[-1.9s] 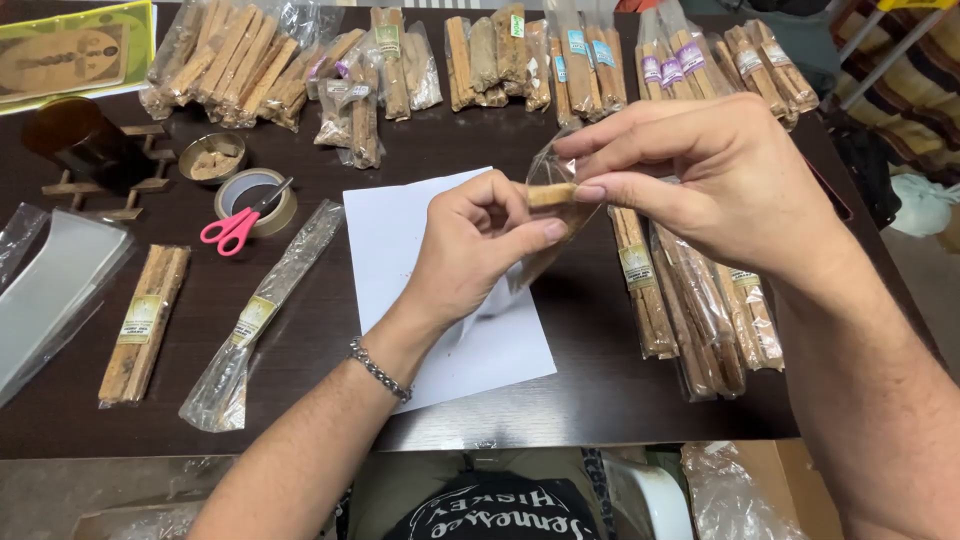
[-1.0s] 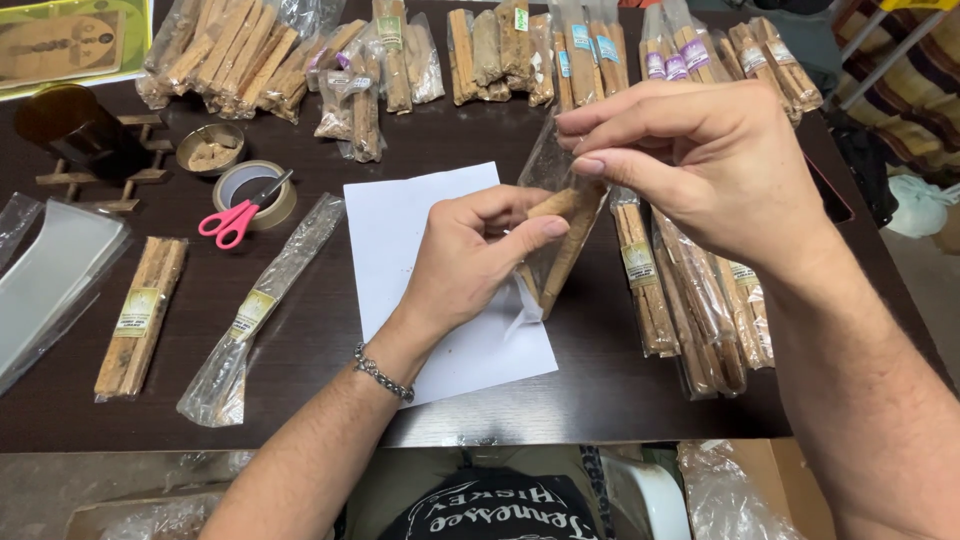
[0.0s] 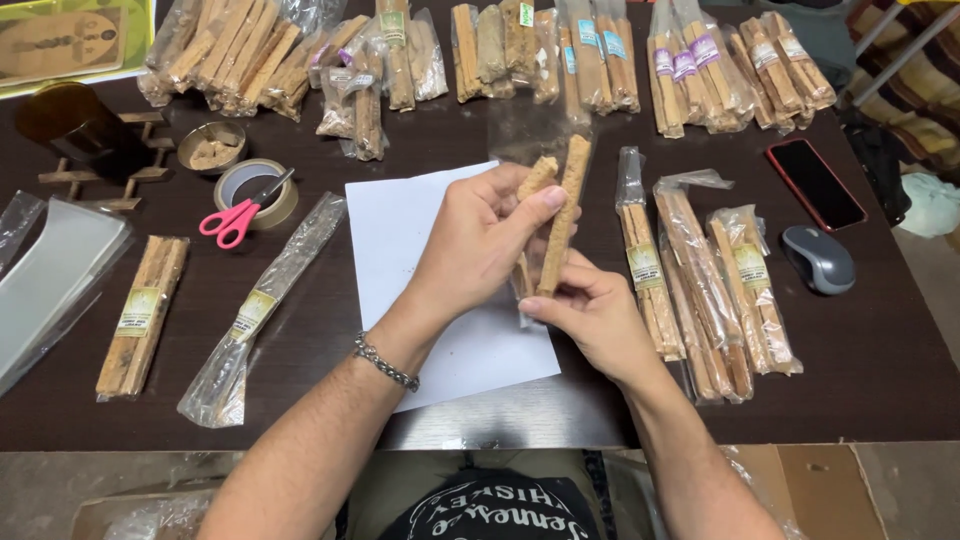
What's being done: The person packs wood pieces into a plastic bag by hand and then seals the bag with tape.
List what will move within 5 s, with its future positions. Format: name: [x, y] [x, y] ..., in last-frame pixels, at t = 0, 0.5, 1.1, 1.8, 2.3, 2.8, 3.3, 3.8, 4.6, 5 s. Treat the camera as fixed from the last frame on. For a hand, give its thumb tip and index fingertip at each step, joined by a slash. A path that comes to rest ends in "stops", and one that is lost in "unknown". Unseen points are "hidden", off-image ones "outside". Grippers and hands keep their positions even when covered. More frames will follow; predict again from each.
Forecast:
clear plastic bag of wood sticks: [546, 218] [560, 219] [589, 237] [577, 231] [588, 245] [579, 246] [573, 251] [574, 251] [566, 246] [562, 246]
short wood piece: [537, 179] [558, 186] [595, 219] [586, 211] [591, 243] [571, 263] [554, 281] [553, 276] [549, 276] hidden
thick wood stick: hidden hidden hidden hidden hidden hidden hidden hidden [469, 116] [583, 91]
left hand: [561, 193]/[566, 192] [588, 194]/[592, 197] [590, 183]/[593, 176] [582, 225]/[571, 233] [574, 235]/[566, 242] [588, 219]/[585, 225] [582, 213]/[577, 224] [486, 226]/[482, 203] [461, 129]/[470, 104] [606, 123]/[585, 60]
right hand: [516, 303]/[516, 278] [515, 307]/[524, 283] [530, 301]/[528, 270] [530, 310]/[538, 259] [539, 294]/[548, 254] [535, 306]/[544, 255] [543, 284]/[549, 276] [548, 283]/[545, 253] stops

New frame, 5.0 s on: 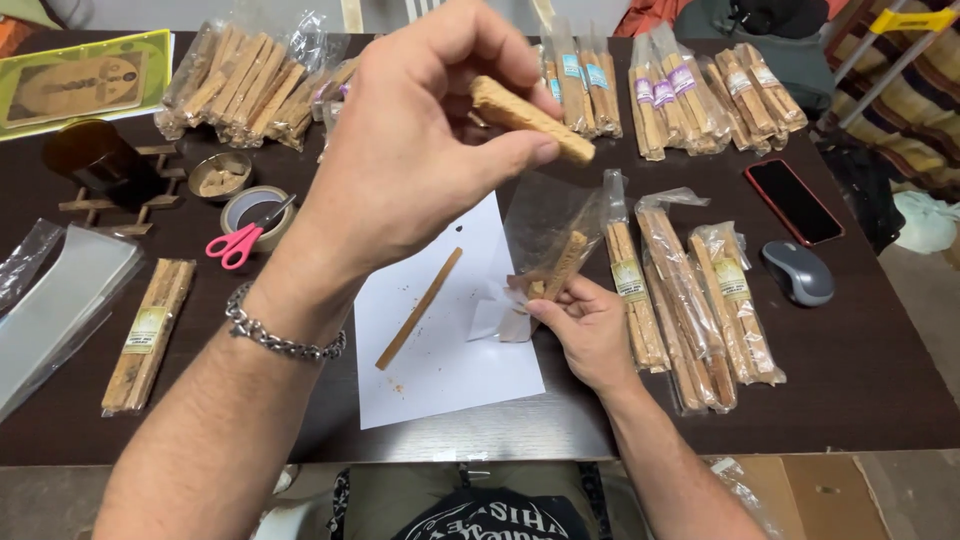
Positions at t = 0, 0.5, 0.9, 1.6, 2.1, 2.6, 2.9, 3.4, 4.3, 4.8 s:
clear plastic bag of wood sticks: [543, 262] [546, 268] [542, 264] [544, 275] [536, 278] [535, 284] [535, 285] [536, 283] [545, 280] [548, 275]
thick wood stick: [533, 120] [585, 144] [495, 63] [499, 181] [527, 170] [571, 152] [581, 154] [565, 209] [549, 260] [554, 258]
left hand: [557, 147]/[529, 94] [620, 130]/[612, 82] [499, 82]/[538, 16] [578, 221]/[554, 134] [481, 88]/[528, 103] [591, 113]/[605, 73] [606, 169]/[608, 115] [583, 218]/[569, 201] [531, 294]/[523, 286] [537, 292]/[531, 282]
right hand: [528, 300]/[526, 275] [526, 304]/[524, 280] [525, 304]/[525, 278] [523, 321]/[522, 287] [520, 315]/[521, 285] [520, 318]/[521, 294] [520, 318]/[523, 295] [522, 312]/[523, 294] [531, 309]/[534, 286] [526, 303]/[530, 276]

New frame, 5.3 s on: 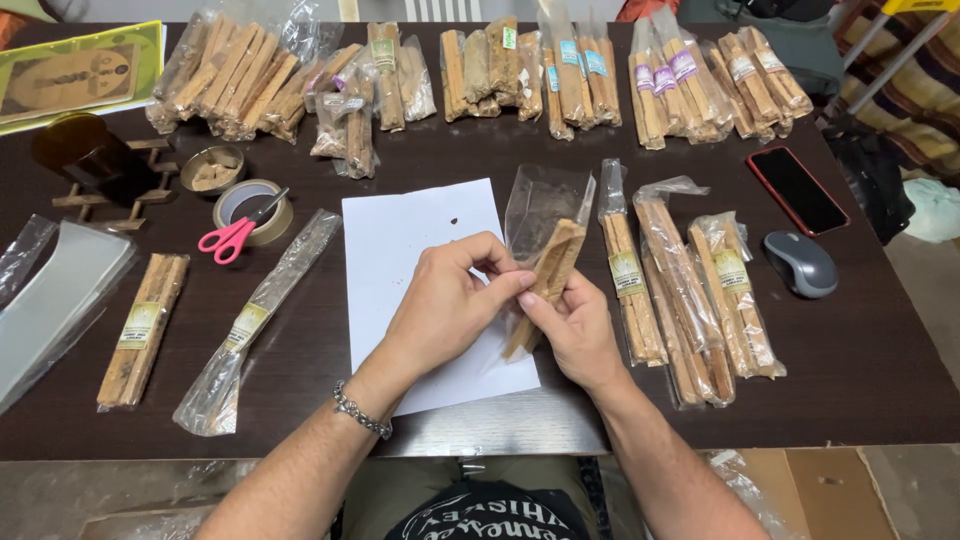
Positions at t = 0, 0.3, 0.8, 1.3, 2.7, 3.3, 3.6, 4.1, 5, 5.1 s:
long thin wood stick: [402, 312] [402, 312] [402, 312] [402, 312] [402, 312] [409, 304] [420, 144] [618, 71] [605, 115] [599, 121]
left hand: [522, 279]/[516, 285] [521, 282]/[517, 293] [525, 286]/[521, 281] [524, 286]/[519, 288] [512, 174]/[518, 181] [432, 284]/[424, 264] [426, 129]/[417, 105] [598, 2]/outside [615, 65]/[579, 51] [602, 92]/[586, 26]
right hand: [518, 292]/[519, 273] [522, 292]/[517, 283] [529, 288]/[524, 329] [533, 290]/[526, 303] [533, 288]/[523, 266] [533, 285]/[526, 255] [526, 294]/[516, 273] [519, 302]/[507, 281] [520, 300]/[515, 290] [520, 300]/[510, 280]

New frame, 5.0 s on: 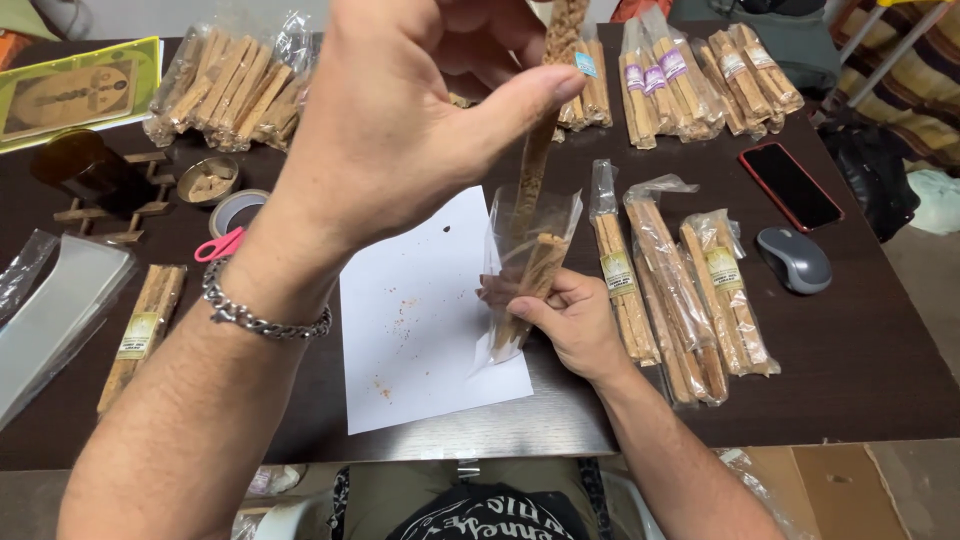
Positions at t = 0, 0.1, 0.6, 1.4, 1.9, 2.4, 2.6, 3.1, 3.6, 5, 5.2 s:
clear plastic bag of wood sticks: [525, 282] [525, 282] [527, 280] [525, 274] [523, 250] [495, 264] [487, 262] [488, 255] [500, 242] [539, 260] [524, 261]
long thin wood stick: [540, 127] [540, 132] [518, 251] [504, 282] [486, 275] [464, 265] [453, 263] [449, 258] [455, 249] [502, 258] [489, 258]
left hand: [577, 73]/[541, 61] [568, 99]/[547, 36] [564, 175]/[594, 143] [519, 214]/[535, 225] [510, 243]/[501, 152] [461, 270]/[475, 270] [452, 264]/[467, 263] [479, 291]/[478, 259] [511, 286]/[508, 255] [487, 246]/[492, 245] [479, 234]/[484, 233]
right hand: [509, 304]/[504, 294] [509, 304]/[500, 284] [512, 301]/[518, 302] [516, 292]/[519, 275] [517, 248]/[510, 223] [510, 190]/[489, 182] [505, 176]/[481, 175] [496, 168]/[473, 185] [517, 160]/[490, 164] [514, 269]/[523, 224] [547, 237]/[542, 203]

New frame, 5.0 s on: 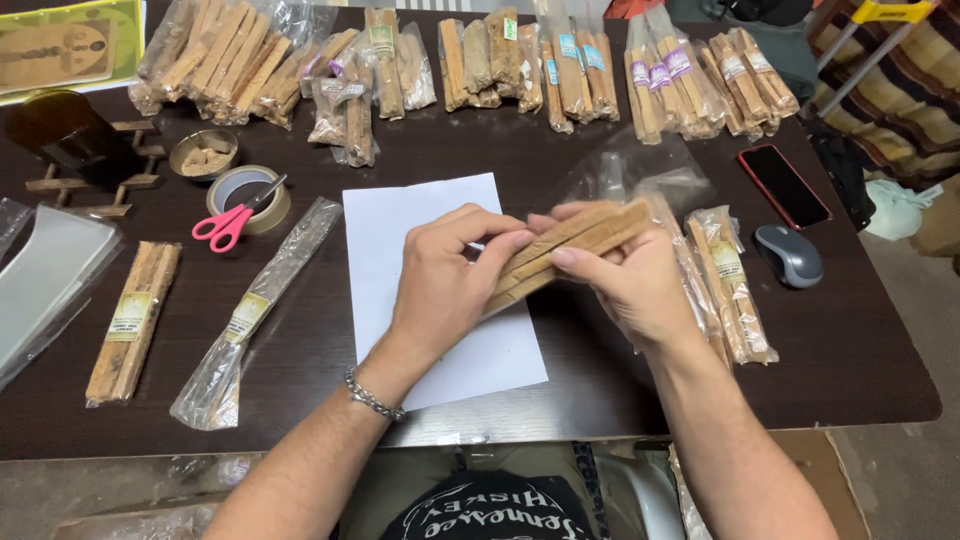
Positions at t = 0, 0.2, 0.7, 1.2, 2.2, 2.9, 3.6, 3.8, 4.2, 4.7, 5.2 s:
clear plastic bag of wood sticks: [573, 245] [560, 245] [552, 234] [552, 268] [487, 339] [466, 345] [451, 351] [445, 353] [438, 349] [447, 351] [447, 353]
long thin wood stick: [547, 240] [539, 239] [530, 229] hidden hidden hidden hidden hidden hidden hidden hidden
left hand: [524, 229]/[529, 228] [515, 217]/[521, 216] [500, 219]/[502, 217] [511, 254]/[515, 260] [407, 324]/[414, 322] [405, 337]/[403, 341] [409, 374]/[409, 368] [393, 372]/[407, 369] [393, 369]/[403, 366] [406, 485]/[409, 482] [450, 453]/[461, 459]
right hand: [547, 253]/[553, 209] [587, 222]/[578, 188] [518, 280]/[522, 248] [629, 233]/[604, 176] [558, 303]/[546, 294] [493, 375]/[490, 311] [465, 368]/[466, 354] [455, 372]/[458, 356] [458, 366]/[426, 361] [459, 370]/[430, 366] [462, 372]/[432, 367]

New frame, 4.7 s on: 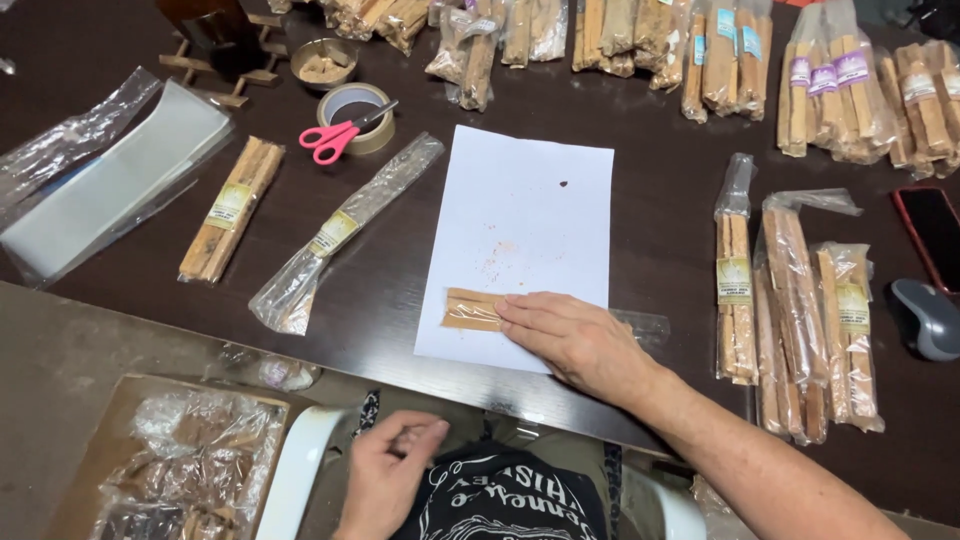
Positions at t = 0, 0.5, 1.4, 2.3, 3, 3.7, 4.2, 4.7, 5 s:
small piece of clear tape: [492, 408] [493, 410] [493, 418] hidden [471, 305] [473, 308] [474, 309] [471, 312] hidden
left hand: [442, 431]/[445, 430] [489, 414]/[498, 423] [489, 430]/[493, 436] [480, 455]/[506, 463] [461, 301]/[446, 313] [479, 301]/[456, 306] [478, 302]/[452, 304] [463, 328]/[417, 298] [486, 340]/[494, 307]

